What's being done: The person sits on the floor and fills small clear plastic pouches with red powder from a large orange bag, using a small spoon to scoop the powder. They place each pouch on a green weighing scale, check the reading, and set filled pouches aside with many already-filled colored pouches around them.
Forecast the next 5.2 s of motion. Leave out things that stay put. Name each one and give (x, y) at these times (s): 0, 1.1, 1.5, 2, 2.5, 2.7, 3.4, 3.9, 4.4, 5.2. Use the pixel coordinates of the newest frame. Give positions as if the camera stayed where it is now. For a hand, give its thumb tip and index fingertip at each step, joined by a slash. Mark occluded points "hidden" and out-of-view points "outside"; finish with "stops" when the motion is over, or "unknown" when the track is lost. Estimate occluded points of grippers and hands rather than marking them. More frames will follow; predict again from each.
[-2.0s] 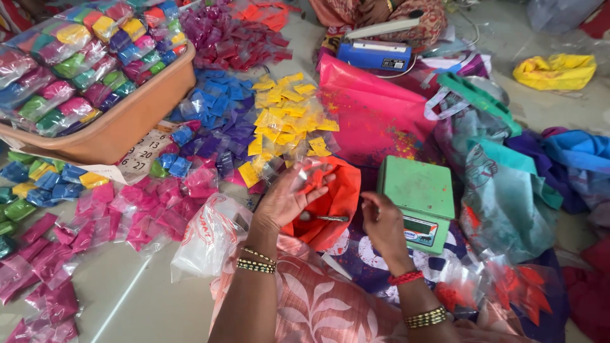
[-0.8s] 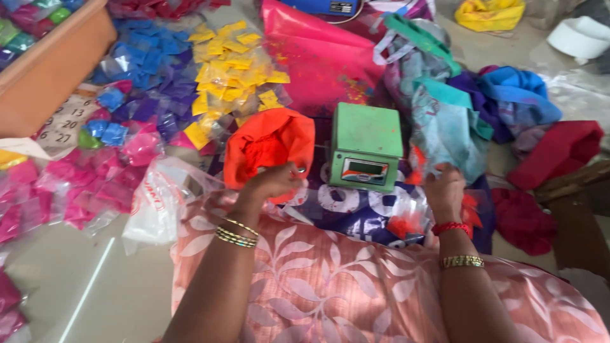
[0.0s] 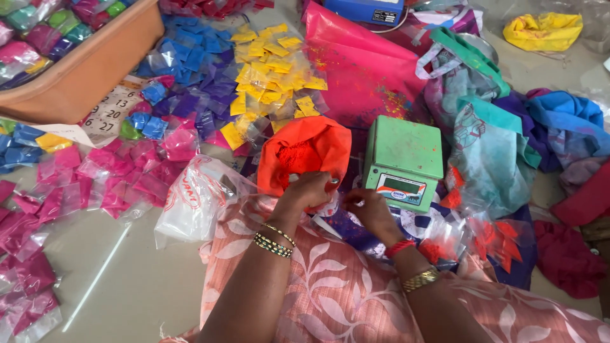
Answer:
small clear plastic pouch: (330, 203) (355, 181) (356, 182) (358, 181) (360, 182) (366, 181) (363, 184) (360, 183) (361, 184) (354, 182)
left hand: (332, 196)/(329, 182) (339, 171)/(340, 174) (343, 177)/(343, 181) (351, 182)/(346, 183) (352, 179)/(349, 180) (357, 180)/(357, 176) (352, 186)/(348, 187) (360, 192)/(347, 186) (356, 187)/(355, 186) (350, 181)/(350, 168)
right hand: (345, 205)/(345, 200) (371, 193)/(372, 185) (369, 195)/(373, 186) (374, 187)/(382, 169) (368, 199)/(365, 186) (372, 201)/(371, 189) (377, 188)/(378, 173) (373, 194)/(375, 184) (366, 195)/(378, 187) (360, 195)/(367, 182)

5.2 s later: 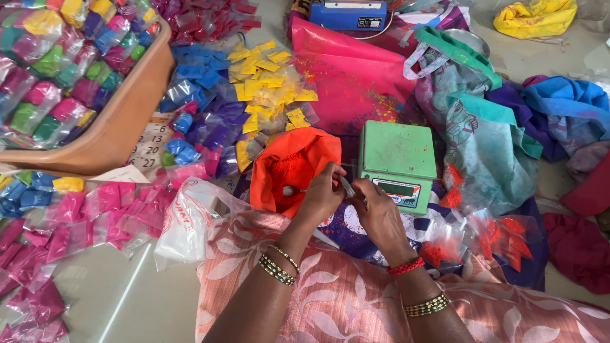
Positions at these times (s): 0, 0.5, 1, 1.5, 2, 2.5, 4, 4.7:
small clear plastic pouch: (346, 187) (352, 195) (365, 193) (360, 189) (358, 187) (287, 158) (277, 154) (282, 155)
small metal spoon: (295, 191) (295, 191) (295, 191) (295, 191) (295, 191) (303, 197) (304, 181) (305, 189)
left hand: (344, 187)/(342, 174) (348, 195)/(352, 179) (360, 209)/(366, 182) (358, 209)/(357, 178) (362, 207)/(355, 177) (303, 167)/(284, 145) (296, 163)/(275, 142) (296, 168)/(276, 146)
right hand: (351, 199)/(356, 186) (360, 207)/(353, 194) (366, 205)/(360, 199) (362, 200)/(363, 204) (358, 186)/(357, 188) (322, 199)/(324, 190) (329, 185)/(324, 179) (330, 190)/(325, 190)

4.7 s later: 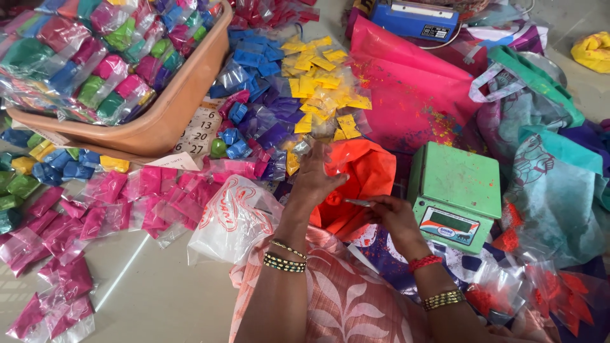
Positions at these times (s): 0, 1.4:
small clear plastic pouch: (334, 162) (351, 178)
small metal spoon: (354, 201) (379, 204)
left hand: (345, 178)/(329, 151) (361, 194)/(346, 163)
right hand: (374, 204)/(368, 202) (399, 209)/(395, 201)

